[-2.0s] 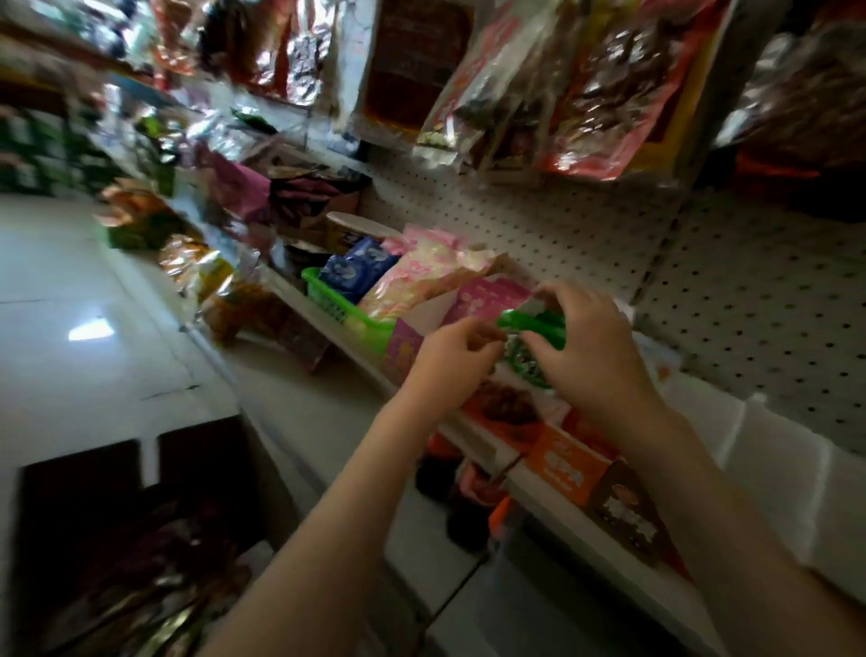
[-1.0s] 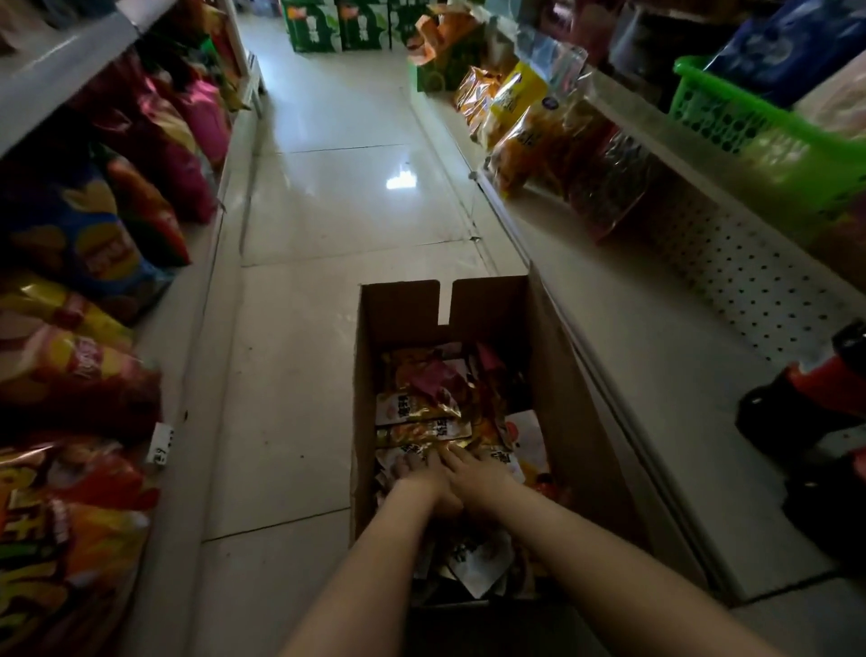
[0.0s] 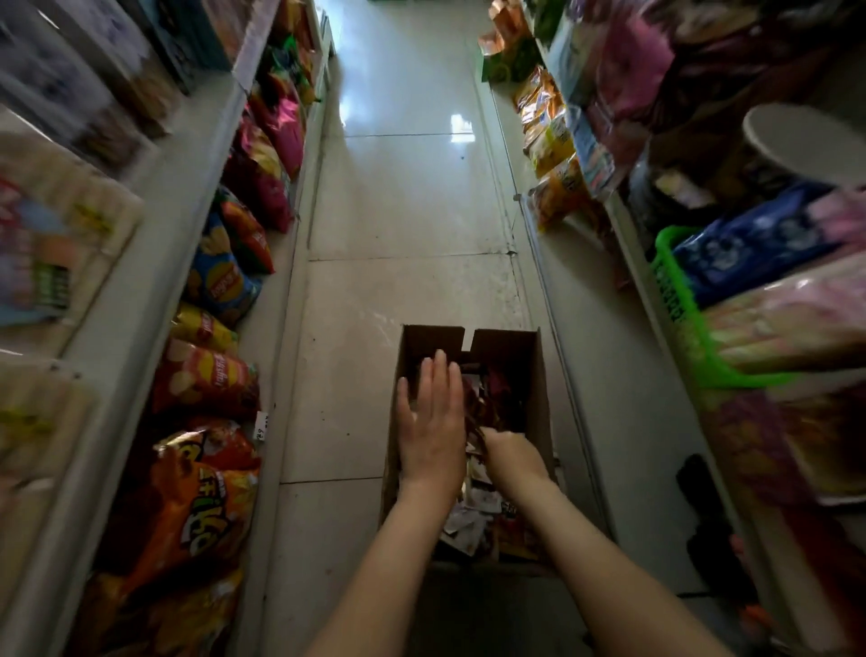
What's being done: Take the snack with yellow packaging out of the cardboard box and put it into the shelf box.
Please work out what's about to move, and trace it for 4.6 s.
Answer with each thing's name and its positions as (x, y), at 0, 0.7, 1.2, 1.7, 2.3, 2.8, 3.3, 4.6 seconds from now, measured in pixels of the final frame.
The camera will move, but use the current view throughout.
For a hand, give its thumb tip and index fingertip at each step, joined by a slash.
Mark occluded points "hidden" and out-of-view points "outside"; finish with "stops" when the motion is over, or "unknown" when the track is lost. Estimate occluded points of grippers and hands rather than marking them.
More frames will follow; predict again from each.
stack of yellow snack packets: (476, 423) (808, 73) hidden hidden hidden hidden hidden hidden

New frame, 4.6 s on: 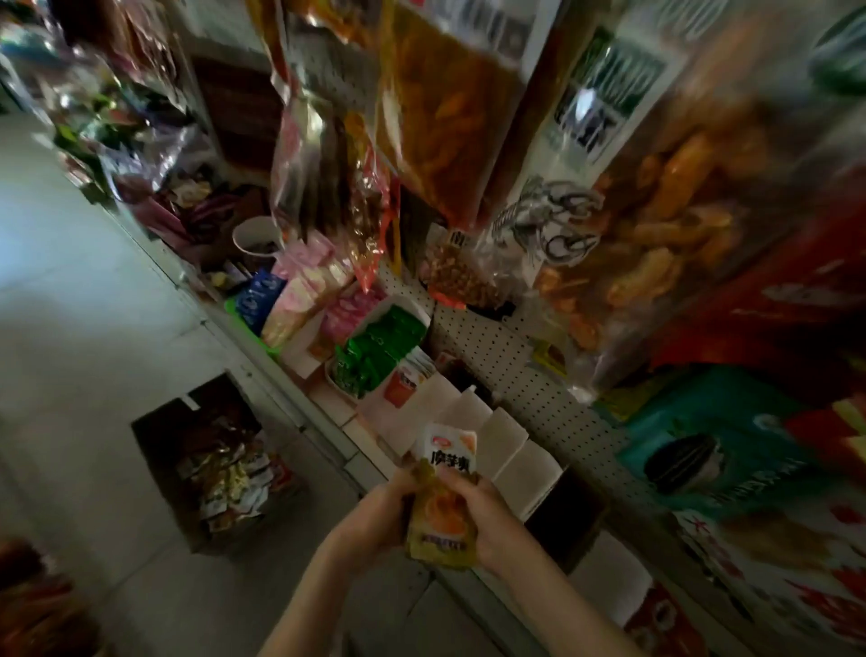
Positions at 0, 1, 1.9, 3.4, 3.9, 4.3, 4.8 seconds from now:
stack of yellow snack packets: (442, 497) (441, 489) (431, 482) (361, 513) (369, 498) (385, 433) (414, 401)
left hand: (435, 473)/(449, 484) (432, 480)/(432, 470) (385, 477)/(409, 482) (344, 506)/(362, 511) (349, 487)/(361, 495) (347, 426)/(375, 425) (413, 427)/(397, 398)
right hand: (433, 472)/(432, 471) (454, 486)/(450, 482) (438, 473)/(448, 453) (361, 500)/(361, 457) (369, 482)/(383, 456) (390, 430)/(390, 396) (421, 398)/(417, 369)

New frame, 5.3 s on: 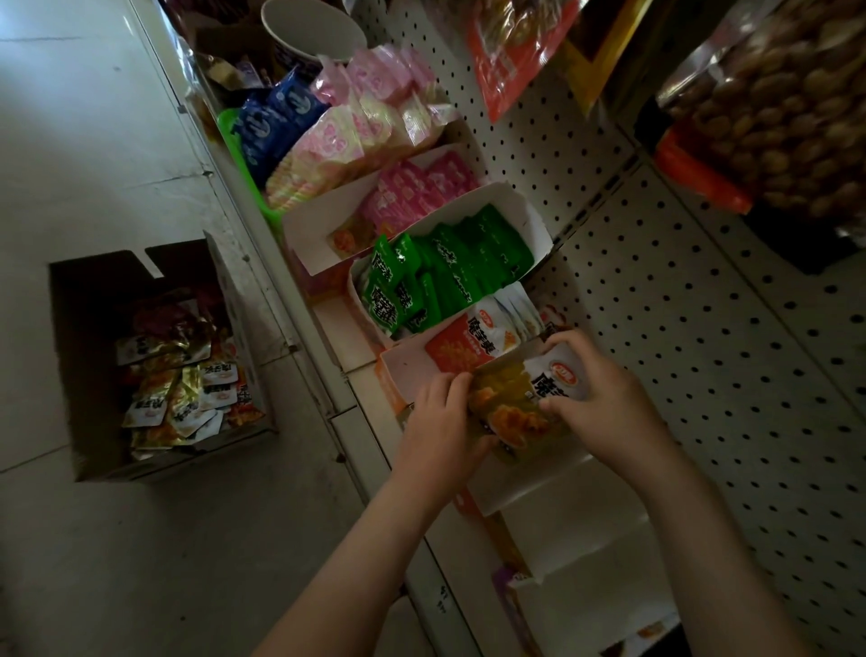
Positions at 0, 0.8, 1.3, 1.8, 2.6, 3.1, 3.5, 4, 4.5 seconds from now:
stack of yellow snack packets: (525, 393) (505, 386) (503, 392) (500, 389) (510, 386) (497, 392) stops
bunch of yellow snack packets: (181, 401) (181, 401) (181, 401) (181, 401) (181, 401) (181, 401) (181, 401) (198, 407) (199, 409)
left hand: (502, 429)/(472, 361) (467, 413)/(460, 408) (474, 426)/(488, 387) (474, 429)/(492, 386) (470, 411)/(483, 375) (173, 379)/(185, 376) (100, 377)/(107, 368) (170, 389)/(137, 391) (183, 396)/(186, 410)
right hand: (539, 397)/(540, 355) (518, 371)/(540, 333) (525, 388)/(543, 326) (535, 399)/(547, 333) (539, 384)/(567, 331) (232, 377)/(241, 344) (177, 373)/(194, 363) (191, 380)/(234, 352) (171, 406)/(201, 378)

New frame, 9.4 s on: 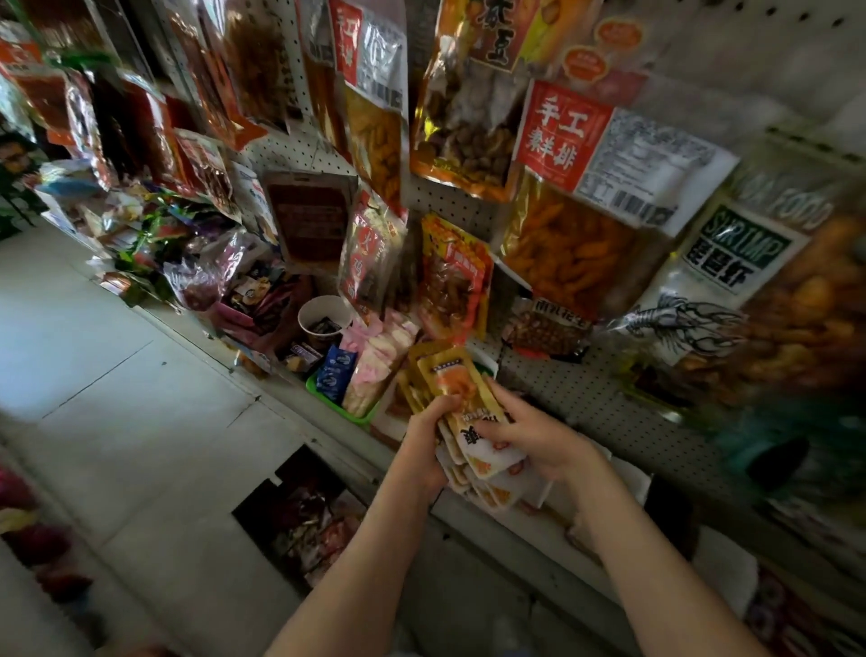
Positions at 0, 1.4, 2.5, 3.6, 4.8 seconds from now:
bunch of yellow snack packets: (464, 427) (624, 526) (495, 506) (484, 494) (485, 503)
yellow snack packet: hidden (685, 491) (555, 456) (516, 440) hidden
yellow snack packet: hidden (636, 529) (483, 486) (471, 473) (513, 450)
left hand: (467, 400)/(484, 400) (653, 526)/(656, 506) (494, 497)/(502, 490) (492, 483)/(489, 475) (484, 491)/(483, 485)
right hand: (463, 421)/(469, 377) (685, 497)/(649, 484) (569, 442)/(567, 430) (486, 474)/(495, 460) (518, 438)/(524, 415)

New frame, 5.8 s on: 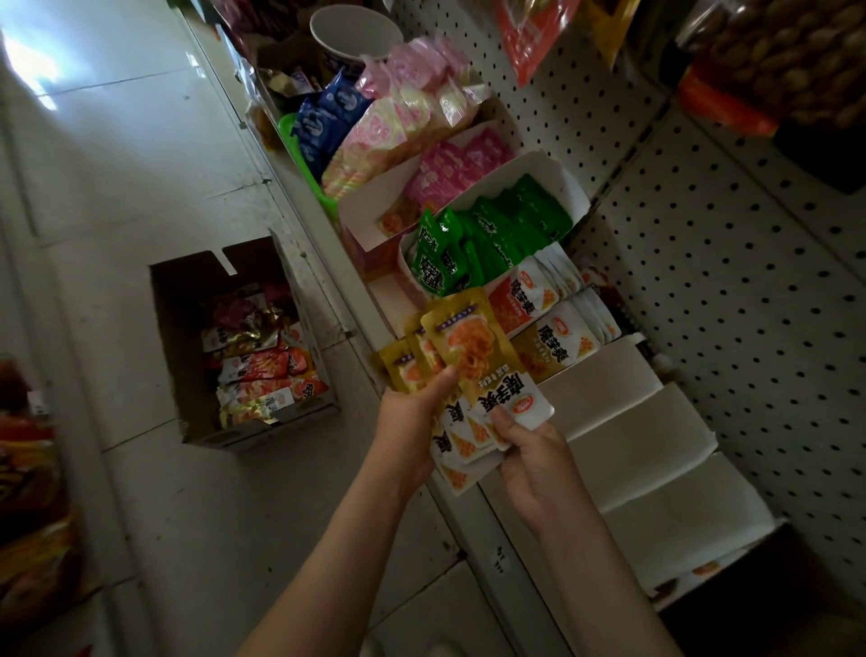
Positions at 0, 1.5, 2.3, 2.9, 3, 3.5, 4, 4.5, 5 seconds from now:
bunch of yellow snack packets: (453, 396) (474, 426) (502, 353) (530, 356) (519, 361) (517, 361) (517, 361) hidden hidden
yellow snack packet: (487, 363) (533, 352) (561, 332) hidden hidden hidden hidden hidden hidden
left hand: (457, 373)/(458, 358) (487, 387)/(498, 387) (477, 341)/(488, 341) (489, 386)/(495, 370) (501, 388)/(499, 370) (448, 377)/(456, 369) (220, 353)/(225, 343) (221, 359)/(226, 352) (257, 371)/(258, 373)
right hand: (488, 407)/(492, 378) (541, 360)/(549, 302) (528, 375)/(534, 359) (560, 349)/(564, 336) (542, 357)/(537, 350) (544, 371)/(568, 330) (301, 354)/(289, 321) (263, 376)/(261, 374) (262, 354)/(257, 354)

